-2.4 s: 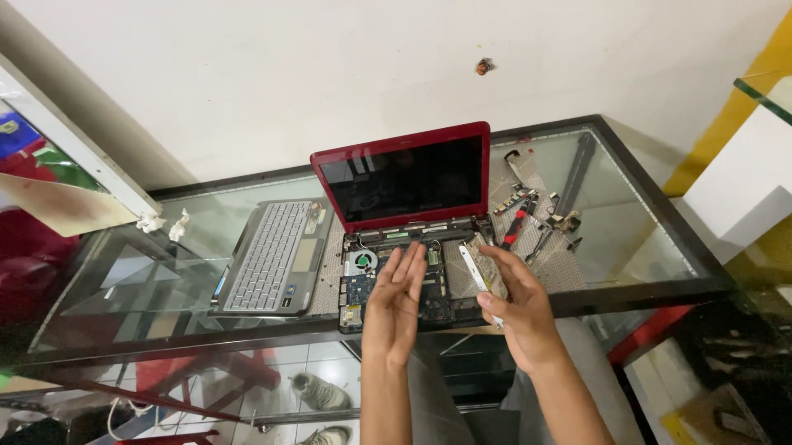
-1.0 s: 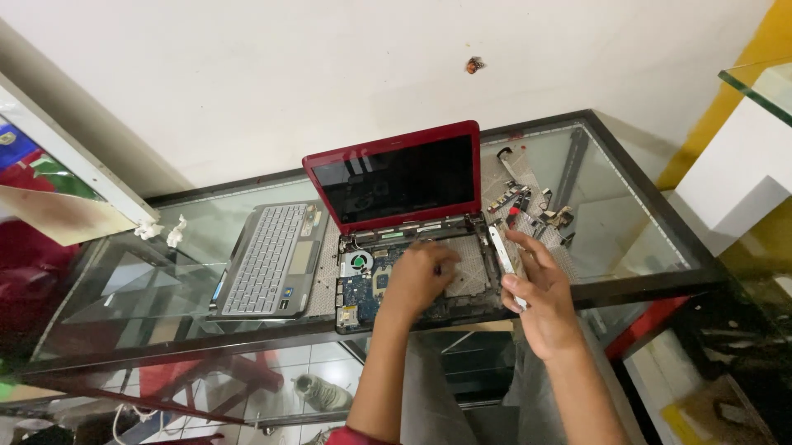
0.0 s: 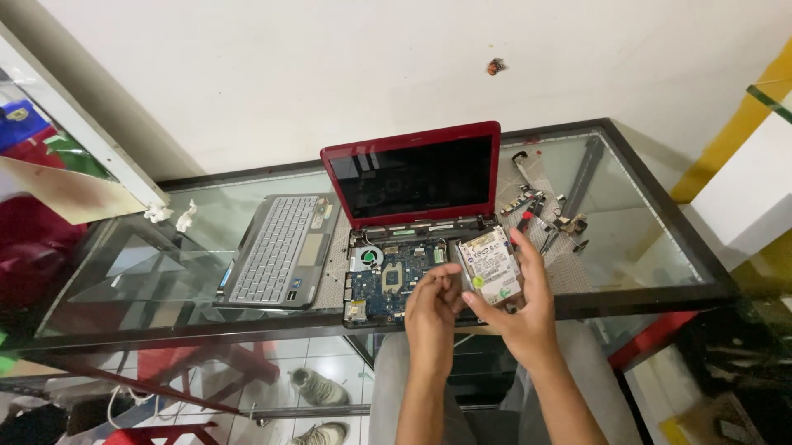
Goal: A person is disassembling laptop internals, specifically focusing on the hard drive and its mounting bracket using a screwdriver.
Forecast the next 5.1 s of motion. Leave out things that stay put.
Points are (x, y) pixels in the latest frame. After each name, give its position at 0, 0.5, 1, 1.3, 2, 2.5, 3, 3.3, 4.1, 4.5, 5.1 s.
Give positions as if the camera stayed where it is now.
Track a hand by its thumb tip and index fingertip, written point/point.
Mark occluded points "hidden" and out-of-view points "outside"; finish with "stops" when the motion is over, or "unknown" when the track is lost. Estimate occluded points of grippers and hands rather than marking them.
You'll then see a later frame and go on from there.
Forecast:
silver hard drive with metal bracket: (490, 266) (486, 272) (504, 284) (507, 287) (499, 286) (490, 286) (499, 292) (513, 276) (517, 272) (524, 271) (523, 269)
left hand: (435, 282)/(459, 271) (461, 281)/(464, 278) (505, 309)/(496, 306) (512, 320)/(501, 314) (498, 310)/(490, 310) (491, 301)/(488, 298) (437, 291)/(439, 249) (437, 268)/(453, 265) (449, 264)/(440, 229) (476, 252)/(484, 243) (447, 247)/(452, 243)
right hand: (470, 295)/(510, 232) (492, 295)/(500, 234) (520, 296)/(517, 240) (518, 304)/(515, 244) (525, 309)/(512, 262) (501, 318)/(497, 258) (504, 309)/(494, 253) (514, 291)/(510, 243) (519, 285)/(518, 237) (526, 282)/(525, 235) (525, 281)/(526, 236)

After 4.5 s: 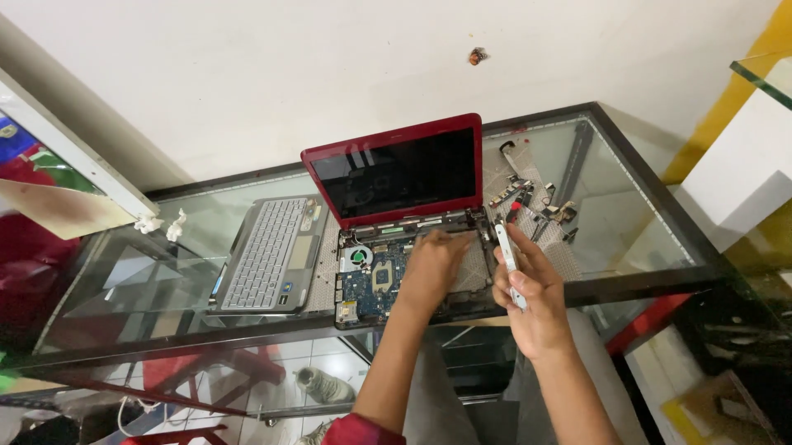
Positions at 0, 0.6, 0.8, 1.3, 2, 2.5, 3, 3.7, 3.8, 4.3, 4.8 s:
silver hard drive with metal bracket: (510, 265) (510, 263) (506, 264) (503, 267) (483, 282) (468, 280) (463, 280) (441, 289) (432, 294) (422, 296) (434, 290)
left hand: (464, 247)/(472, 238) (434, 243)/(439, 239) (444, 265)/(444, 262) (443, 268)/(443, 269) (432, 275)/(436, 269) (442, 275)/(444, 269) (437, 279)/(430, 258) (412, 285)/(429, 260) (397, 290)/(416, 263) (398, 281)/(391, 264) (415, 280)/(406, 270)
right hand: (512, 276)/(510, 228) (512, 275)/(511, 229) (509, 274)/(506, 229) (505, 278)/(502, 231) (480, 297)/(479, 246) (461, 305)/(463, 252) (459, 312)/(459, 258) (440, 319)/(444, 252) (429, 324)/(443, 251) (422, 316)/(414, 277) (438, 298)/(428, 282)

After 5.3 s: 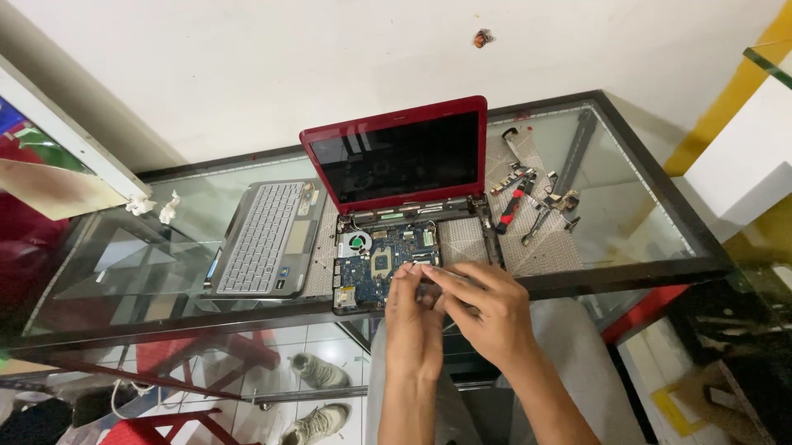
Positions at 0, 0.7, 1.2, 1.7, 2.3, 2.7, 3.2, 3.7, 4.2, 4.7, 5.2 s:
silver hard drive with metal bracket: (436, 277) (463, 281) (462, 281) (462, 281) (444, 270) (447, 271) (457, 274) stops
red and black screwdriver: (512, 206) (512, 206) (512, 206) (512, 206) (507, 218) (572, 174) (539, 233) (516, 243) (510, 241) (501, 254) (482, 250)
left hand: (415, 268)/(414, 271) (444, 278)/(439, 263) (441, 278)/(440, 263) (428, 281)/(424, 267) (408, 277)/(402, 261) (413, 277)/(408, 262) (426, 277)/(425, 265) (427, 277)/(425, 266) (432, 274)/(431, 263) (425, 276)/(426, 263) (440, 280)/(442, 269)
right hand: (445, 283)/(428, 266) (465, 283)/(453, 266) (462, 284)/(452, 265) (536, 253)/(524, 222) (516, 221)/(497, 221) (587, 171)/(592, 163) (572, 230)/(569, 209) (544, 240)/(545, 223) (537, 239)/(540, 224) (511, 255)/(542, 246) (476, 249)/(518, 241)

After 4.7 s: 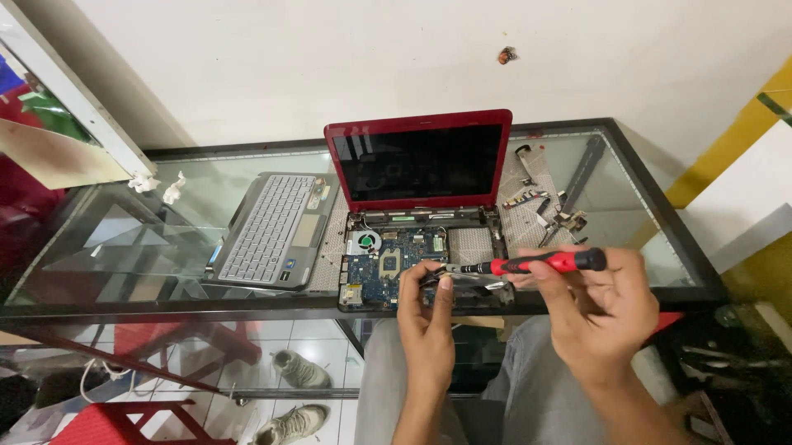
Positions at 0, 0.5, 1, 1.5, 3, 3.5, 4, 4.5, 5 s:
silver hard drive with metal bracket: (474, 282) (481, 283) (460, 266) (458, 267) (456, 260) (465, 261) (466, 262) stops
red and black screwdriver: (530, 265) (514, 258) (530, 219) (530, 235) (490, 259) stops
left hand: (443, 281)/(443, 268) (461, 285)/(461, 275) (431, 268)/(426, 261) (429, 270)/(425, 261) (425, 264)/(426, 255) (350, 266)/(355, 258) (331, 264)/(329, 262) (419, 264)/(420, 255) (434, 257)/(434, 251)
right hand: (537, 267)/(570, 260) (504, 258)/(551, 253) (539, 203)/(557, 210) (543, 221)/(558, 228) (470, 270)/(469, 254) (479, 274)/(483, 259) (480, 274)/(484, 259) (477, 278)/(481, 263) (471, 272)/(475, 258)

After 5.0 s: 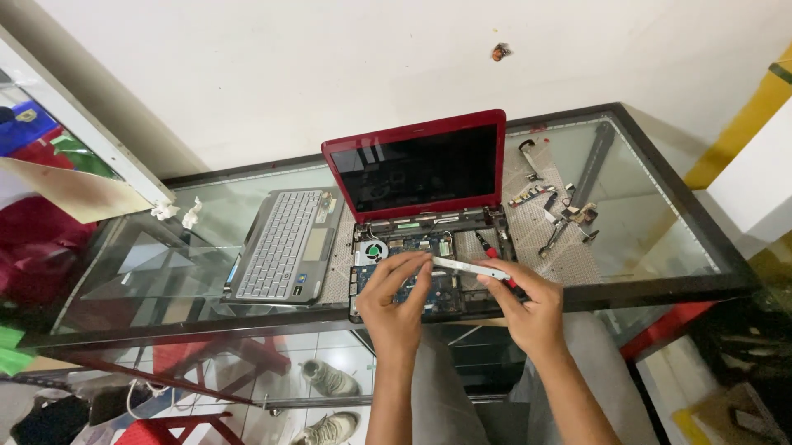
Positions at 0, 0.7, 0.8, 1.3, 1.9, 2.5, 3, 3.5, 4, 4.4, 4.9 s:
silver hard drive with metal bracket: (470, 268) (468, 271) (466, 271) (460, 274) (459, 274) (458, 274) (430, 273) (423, 274) (457, 272) (457, 263) (461, 263)
red and black screwdriver: (499, 262) (499, 262) (499, 262) (499, 262) (499, 262) (499, 262) (499, 262) (504, 258) (549, 254) (521, 257) (507, 265)
left hand: (432, 262)/(431, 256) (427, 263)/(426, 258) (427, 268)/(424, 264) (422, 273)/(419, 267) (421, 270)/(409, 257) (419, 263)/(434, 263) (394, 268)/(407, 266) (386, 272)/(396, 268) (419, 269)/(429, 255) (430, 265)/(432, 251) (437, 266)/(442, 253)
right hand: (474, 273)/(476, 259) (478, 275)/(475, 264) (479, 276)/(477, 265) (480, 282)/(474, 270) (480, 280)/(474, 271) (478, 281)/(474, 272) (451, 289)/(459, 256) (506, 269)/(505, 251) (570, 259)/(572, 244) (540, 260)/(541, 247) (519, 272)/(525, 260)

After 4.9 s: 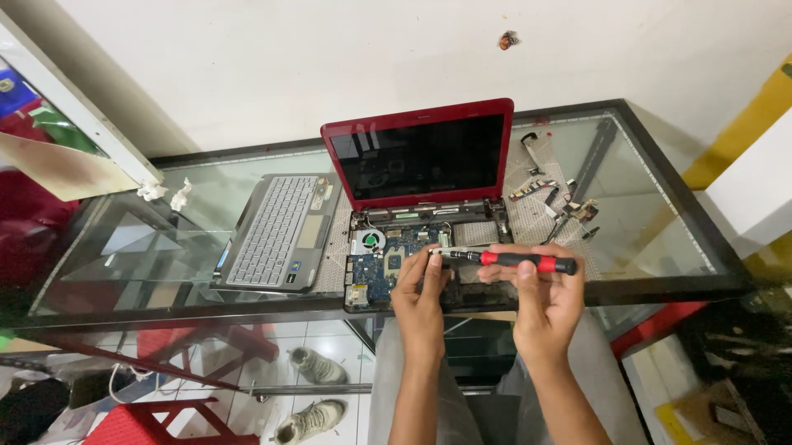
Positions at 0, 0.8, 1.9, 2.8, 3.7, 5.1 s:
left hand: (438, 259)/(443, 246) (438, 260)/(444, 247) (450, 266)/(455, 251) (442, 270)/(446, 255) (439, 272)/(440, 255) (431, 276)/(438, 262)
right hand: (524, 268)/(531, 256) (525, 267)/(532, 257) (555, 279)/(568, 235) (581, 284)/(571, 243) (543, 280)/(560, 241) (575, 285)/(579, 234)

